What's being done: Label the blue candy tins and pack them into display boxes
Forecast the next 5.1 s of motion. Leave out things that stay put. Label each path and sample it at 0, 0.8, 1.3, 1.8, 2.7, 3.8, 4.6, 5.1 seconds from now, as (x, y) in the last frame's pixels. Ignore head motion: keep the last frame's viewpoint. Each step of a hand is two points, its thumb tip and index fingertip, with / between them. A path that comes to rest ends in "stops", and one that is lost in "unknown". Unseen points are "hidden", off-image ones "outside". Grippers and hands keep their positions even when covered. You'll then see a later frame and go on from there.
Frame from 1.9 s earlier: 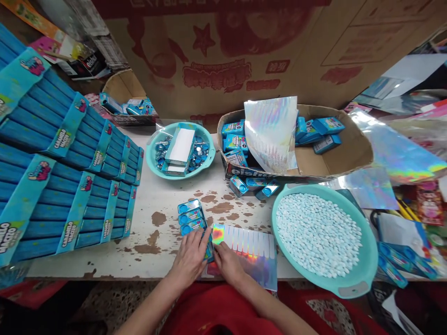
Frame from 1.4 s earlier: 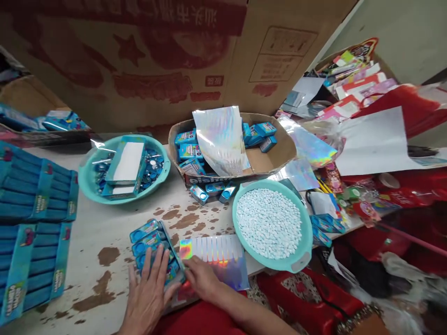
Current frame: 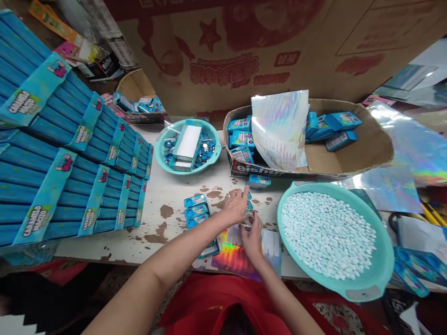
blue display box filled with candy tins: (200, 221) (199, 230) (200, 223) stops
holographic sticker sheet: (241, 252) (241, 252) (241, 252) (244, 258) (261, 261) (258, 262) (258, 262) (251, 263)
small holographic label: hidden hidden hidden hidden hidden (193, 264) (203, 258) hidden
left hand: (243, 212)/(249, 186) (199, 266)/(204, 246) (210, 259)/(216, 241) (211, 255)/(216, 238) (236, 223)/(237, 227) (185, 264)/(187, 264) (202, 268)/(200, 254) (231, 229)/(235, 229)
right hand: (242, 223)/(253, 210) (226, 253)/(223, 242) (219, 257)/(214, 243) (226, 229)/(227, 223) (242, 240)/(238, 226) (201, 257)/(201, 259) (217, 241)/(221, 235) (238, 227)/(238, 231)

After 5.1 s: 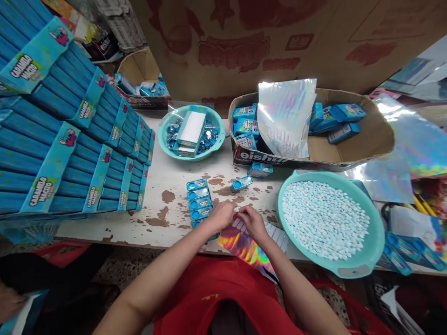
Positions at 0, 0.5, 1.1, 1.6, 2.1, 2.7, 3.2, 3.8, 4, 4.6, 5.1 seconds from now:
holographic sticker sheet: (251, 244) (259, 243) (256, 241) (256, 241) (256, 241) (254, 238) (252, 240) (253, 237) (254, 237) (258, 269) (264, 276)
small holographic label: hidden hidden (233, 225) (199, 228) (204, 226) hidden hidden hidden hidden hidden hidden
left hand: (233, 212)/(237, 213) (234, 207)/(235, 212) (231, 228)/(226, 241) (192, 227)/(191, 226) (196, 230)/(191, 223) (214, 212)/(205, 196) unknown
right hand: (239, 211)/(239, 215) (239, 226)/(233, 218) (239, 223)/(240, 227) (206, 224)/(208, 226) (220, 224)/(220, 218) (274, 255)/(283, 251) (278, 256)/(282, 251) (273, 254)/(278, 249) (271, 255)/(277, 250) (294, 288)/(307, 275) (305, 310)/(305, 286)

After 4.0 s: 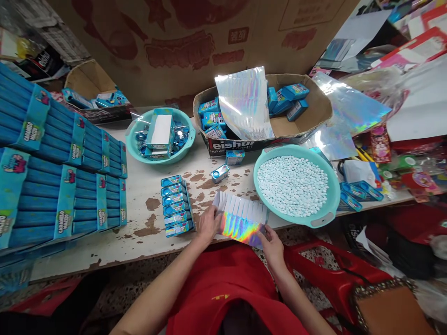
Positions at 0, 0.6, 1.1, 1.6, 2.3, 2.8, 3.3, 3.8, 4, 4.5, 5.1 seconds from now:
holographic sticker sheet: (240, 219) (242, 241) (247, 244) (251, 244) (259, 251) (263, 256) (256, 249) (236, 248) (231, 245) (226, 241) (229, 229)
left hand: (218, 214)/(218, 209) (214, 236)/(208, 211) (215, 245)/(216, 229) (206, 249)/(206, 250) (255, 236)/(252, 239) (270, 235)/(264, 238) (262, 229)/(257, 230) (202, 244)/(202, 246) (198, 240)/(200, 240) (191, 244)/(198, 242) (241, 214)/(241, 216)
right hand: (258, 230)/(263, 225) (274, 248)/(285, 235) (283, 260)/(284, 244) (298, 256)/(293, 250) (276, 237)/(269, 233) (282, 232)/(275, 233) (283, 229)/(278, 235) (260, 225)/(256, 227) (255, 219)/(250, 221) (255, 225)/(252, 226) (249, 213)/(246, 211)

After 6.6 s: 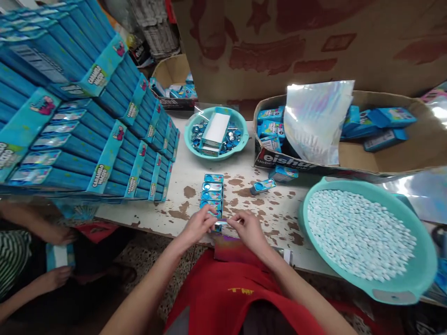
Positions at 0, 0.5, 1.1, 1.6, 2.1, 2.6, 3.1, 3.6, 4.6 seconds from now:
holographic sticker sheet: (244, 251) (244, 251) (244, 251) (257, 251) (257, 249) (248, 249) (248, 249) (248, 249) (256, 248)
small holographic label: (221, 222) (206, 205) (212, 205) hidden hidden hidden hidden hidden hidden
small holographic label: hidden hidden hidden hidden (299, 257) (222, 204) (206, 197) (212, 196) hidden
left hand: (218, 218)/(218, 215) (199, 201)/(200, 201) (201, 203)/(198, 201) (275, 242)/(272, 249) (274, 229)/(275, 233) (219, 205)/(219, 206) (200, 195)/(201, 192) unknown
right hand: (229, 218)/(232, 223) (214, 202)/(212, 206) (225, 200)/(226, 201) (281, 256)/(280, 240) (303, 252)/(301, 254) (230, 202)/(230, 203) (214, 196)/(217, 195) (225, 192)/(228, 189) (286, 250)/(284, 251)

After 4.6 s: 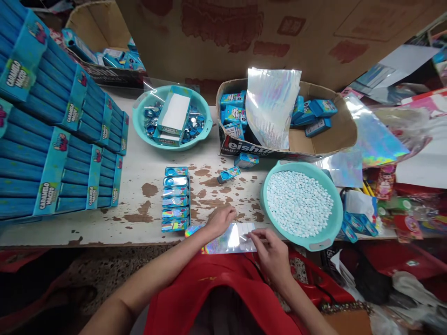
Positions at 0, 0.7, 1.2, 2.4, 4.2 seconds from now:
holographic sticker sheet: (225, 238) (212, 244) (212, 244) (217, 238) (170, 253)
small holographic label: (248, 235) (168, 184) (169, 183) (177, 181) hidden
left hand: (235, 215)/(237, 216) (161, 185)/(161, 184) (161, 183)/(163, 181) (227, 222)/(225, 228) (159, 174)/(161, 171)
right hand: (250, 235)/(249, 236) (172, 183)/(172, 183) (175, 181)/(177, 181) (232, 231)/(229, 219) (175, 172)/(175, 173)

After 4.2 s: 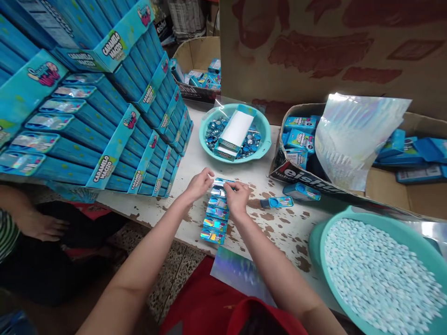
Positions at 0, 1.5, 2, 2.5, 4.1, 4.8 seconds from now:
blue display box filled with candy tins: (217, 211) (218, 220) (165, 234) outside hidden hidden
holographic sticker sheet: (241, 274) (241, 274) hidden hidden (256, 264) (274, 267)
left hand: (212, 181)/(214, 178) (214, 204)/(220, 199) (146, 203)/(170, 192) outside unknown

